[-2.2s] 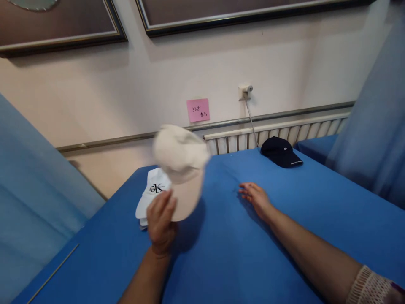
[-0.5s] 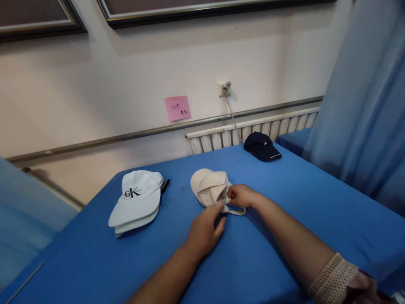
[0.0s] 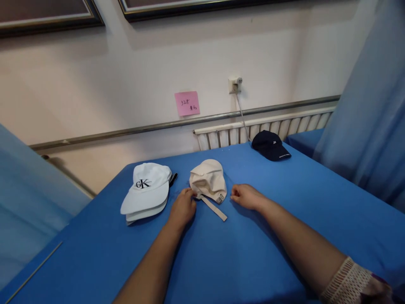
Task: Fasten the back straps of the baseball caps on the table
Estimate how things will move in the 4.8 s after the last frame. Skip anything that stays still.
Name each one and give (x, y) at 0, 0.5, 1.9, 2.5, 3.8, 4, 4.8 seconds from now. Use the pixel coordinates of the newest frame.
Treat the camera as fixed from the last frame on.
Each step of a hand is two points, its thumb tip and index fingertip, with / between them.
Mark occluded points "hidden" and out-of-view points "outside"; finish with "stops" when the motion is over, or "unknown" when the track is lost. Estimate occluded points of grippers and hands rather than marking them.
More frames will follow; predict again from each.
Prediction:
left hand: (192, 202)/(198, 197) (220, 224)/(224, 215) (209, 217)/(213, 215) (208, 203)/(207, 205) (214, 205)/(215, 210) (213, 204)/(214, 206) (215, 206)/(217, 206)
right hand: (232, 198)/(233, 199) (223, 208)/(215, 202) (228, 189)/(227, 185) (225, 200)/(224, 197) (222, 207)/(222, 204) (220, 213)/(222, 208) (223, 200)/(227, 200)

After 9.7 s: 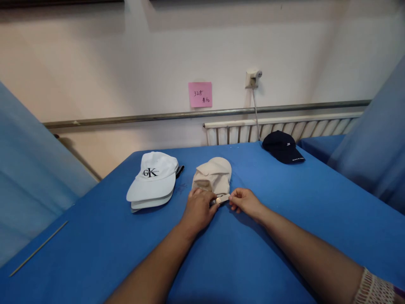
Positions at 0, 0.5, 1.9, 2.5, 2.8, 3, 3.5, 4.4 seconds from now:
left hand: (219, 204)/(218, 202) (217, 199)/(216, 196) (220, 199)/(220, 196) (220, 201)/(221, 194) (221, 202)/(220, 195) (221, 202)/(220, 195) (222, 201)/(220, 196) (219, 195)/(221, 193)
right hand: (226, 198)/(231, 201) (228, 197)/(228, 200) (223, 202)/(224, 198) (222, 199)/(224, 197) (222, 200)/(225, 200) (222, 200)/(224, 200) (224, 198)/(223, 201) (227, 196)/(226, 186)

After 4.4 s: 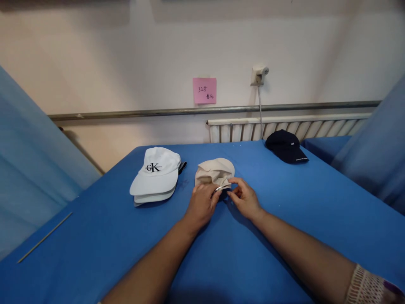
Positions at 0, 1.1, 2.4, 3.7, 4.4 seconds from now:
left hand: (221, 192)/(223, 189) (219, 193)/(219, 195) (224, 199)/(224, 197) (217, 200)/(218, 196) (221, 201)/(222, 202)
right hand: (229, 193)/(228, 183) (230, 192)/(228, 191) (227, 197)/(225, 199) (228, 200)/(224, 200) (228, 191)/(231, 201)

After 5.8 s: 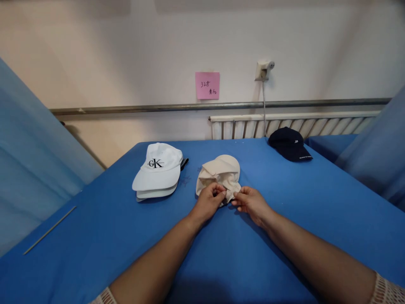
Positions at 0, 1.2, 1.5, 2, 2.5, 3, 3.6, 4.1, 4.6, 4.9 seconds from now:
left hand: (227, 193)/(225, 194) (225, 200)/(222, 203) (225, 199)/(221, 203) (225, 193)/(224, 196) (226, 194)/(225, 195) (229, 199)/(228, 194) (227, 200)/(229, 195) (228, 198)/(227, 193) stops

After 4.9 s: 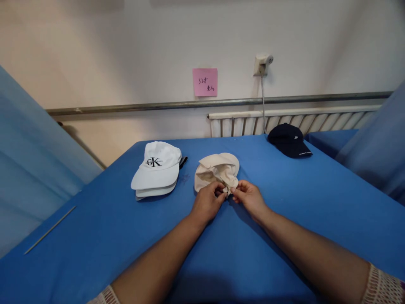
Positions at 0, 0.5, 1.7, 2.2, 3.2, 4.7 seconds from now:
right hand: (229, 188)/(235, 191) (230, 188)/(234, 190) (229, 192)/(229, 185) (229, 192)/(227, 194) (228, 196)/(227, 195) (229, 194)/(230, 197)

